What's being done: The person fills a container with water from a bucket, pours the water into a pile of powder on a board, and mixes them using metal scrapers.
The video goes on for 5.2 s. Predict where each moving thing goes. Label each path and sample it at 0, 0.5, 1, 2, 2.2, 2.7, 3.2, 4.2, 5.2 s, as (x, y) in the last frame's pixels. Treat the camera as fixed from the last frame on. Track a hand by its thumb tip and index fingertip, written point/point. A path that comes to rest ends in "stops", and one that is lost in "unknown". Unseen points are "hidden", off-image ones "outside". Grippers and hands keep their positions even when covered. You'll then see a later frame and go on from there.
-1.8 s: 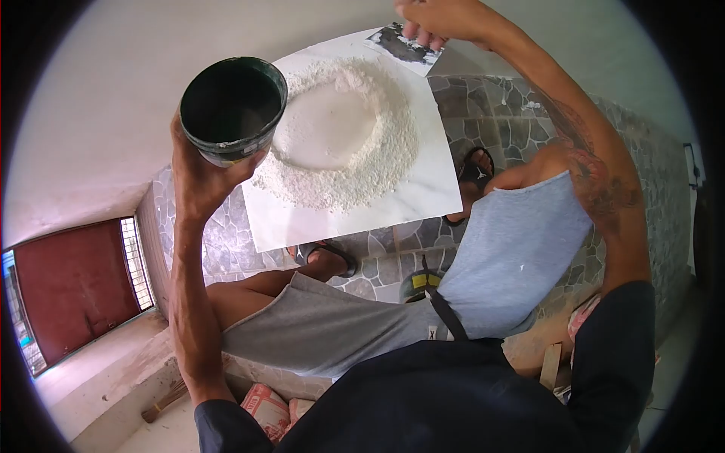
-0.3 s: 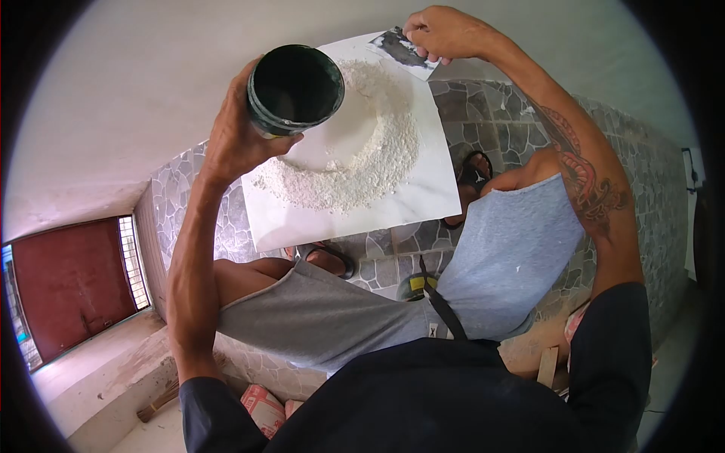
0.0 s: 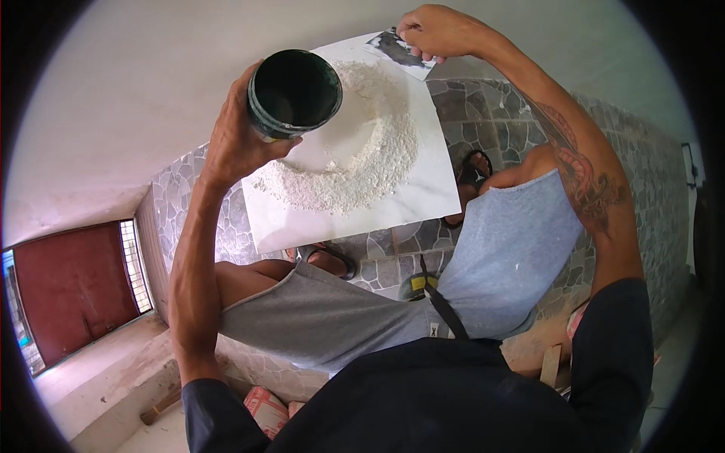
dark green plastic container with yellow label: (293, 95) (295, 98) (296, 99) (300, 101) (301, 101) (303, 101) stops
right hand: (412, 36)/(418, 47) (394, 20)/(413, 49) (401, 36)/(417, 52) (405, 40)/(419, 53) stops

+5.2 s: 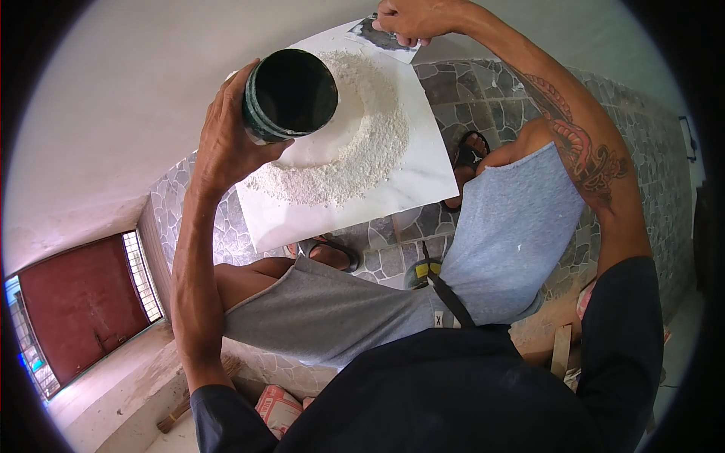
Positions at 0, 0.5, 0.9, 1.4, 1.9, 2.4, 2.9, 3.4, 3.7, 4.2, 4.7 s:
dark green plastic container with yellow label: (289, 95) (282, 92) (276, 90) (209, 87) (196, 95) (212, 93) (250, 97) (266, 101) (272, 103) (274, 102) (269, 99)

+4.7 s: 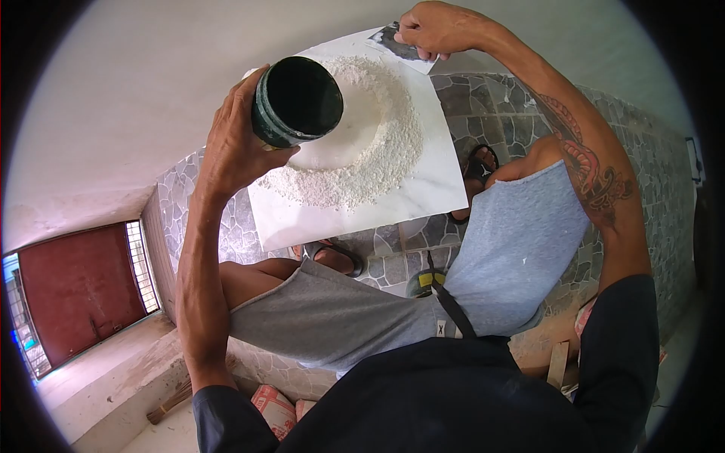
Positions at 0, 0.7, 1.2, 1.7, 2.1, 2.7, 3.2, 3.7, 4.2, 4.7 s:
dark green plastic container with yellow label: (292, 98) (286, 92) (221, 83) (249, 63) (280, 44) (505, 91) (479, 109) (477, 123) stops
right hand: (408, 37)/(423, 48) (409, 39)/(423, 48) (390, 26)/(400, 36) outside/(311, 22) outside (538, 85)/(535, 91) (499, 113)/(495, 118) (521, 63)/(520, 74) (308, 183)/(277, 121) (275, 130)/(274, 85)

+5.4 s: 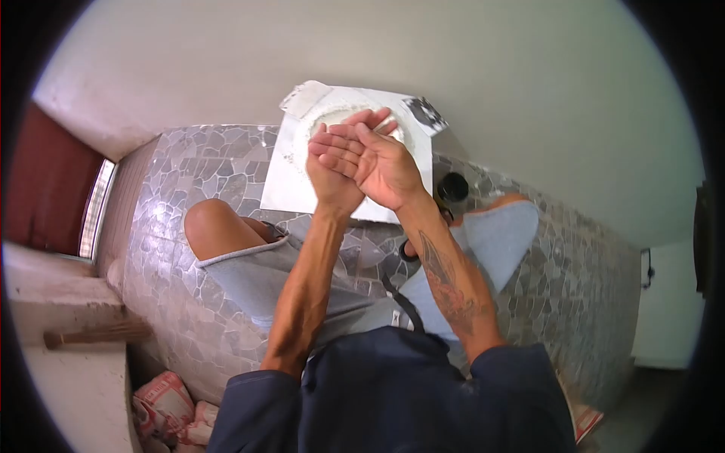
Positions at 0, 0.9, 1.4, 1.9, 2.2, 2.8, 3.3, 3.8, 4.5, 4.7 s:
left hand: (322, 128)/(367, 108) (351, 214)/(339, 175) unknown
right hand: (367, 120)/(329, 131) (411, 157)/(407, 144) unknown

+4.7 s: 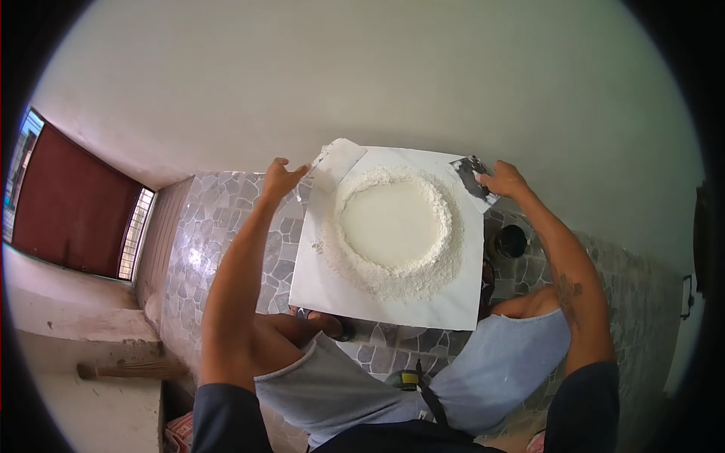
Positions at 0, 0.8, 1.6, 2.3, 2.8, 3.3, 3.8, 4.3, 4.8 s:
dark metal scraper with white residue: (475, 182) (453, 174) (423, 186) (484, 158) (456, 175) (416, 215) (478, 182) (492, 214) (477, 211)
light gray metal scraper: (336, 165) (332, 148) (391, 169) (329, 178) (324, 177) (395, 173) (329, 182) (301, 182) (312, 182)
left hand: (311, 168)/(286, 165) (322, 164)/(316, 154) (395, 207)/(377, 175) (325, 185)/(319, 164) (315, 179)/(312, 162) (386, 195)/(378, 178) (320, 177)/(316, 164) (291, 176)/(286, 167) (302, 177)/(300, 167)
right hand: (477, 178)/(495, 173) (464, 170)/(457, 168) (431, 188)/(429, 189) (512, 162)/(491, 148) (471, 176)/(487, 202) (415, 204)/(417, 213) (493, 176)/(480, 165) (500, 204)/(492, 199) (480, 201)/(477, 200)

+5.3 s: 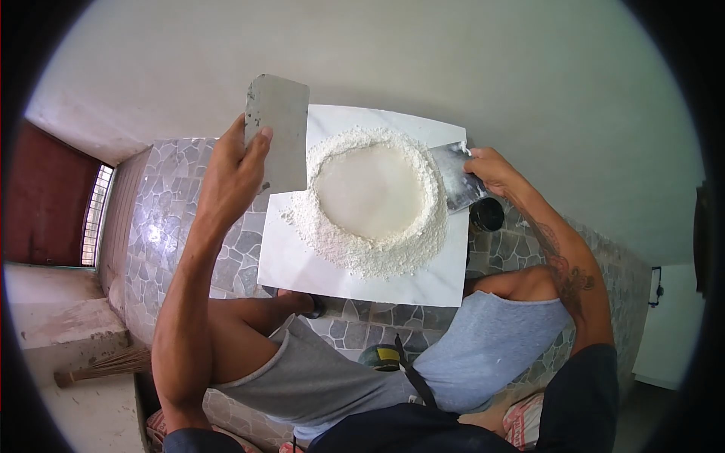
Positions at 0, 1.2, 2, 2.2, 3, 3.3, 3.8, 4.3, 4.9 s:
dark metal scraper with white residue: (459, 176) (408, 127) (418, 115) (408, 116) (347, 123) (366, 102) (358, 113) (332, 132) (334, 115)
light gray metal scraper: (276, 134) (279, 130) (279, 135) (282, 126) (270, 120) (264, 121) (259, 111) (249, 108) (219, 107)
left hand: (267, 128)/(263, 117) (267, 132)/(264, 126) (266, 149)/(257, 132) (269, 146)/(260, 129) (261, 142)/(255, 137) (256, 144)/(250, 136) (250, 138)/(247, 134) (241, 137)/(238, 126) (210, 133)/(212, 118)
right hand: (464, 167)/(458, 162) (417, 121)/(413, 111) (421, 103)/(416, 98) (409, 105)/(402, 100) (360, 112)/(351, 106) (373, 92)/(365, 86) (356, 100)/(352, 96) (319, 122)/(307, 121) (324, 99)/(311, 95)

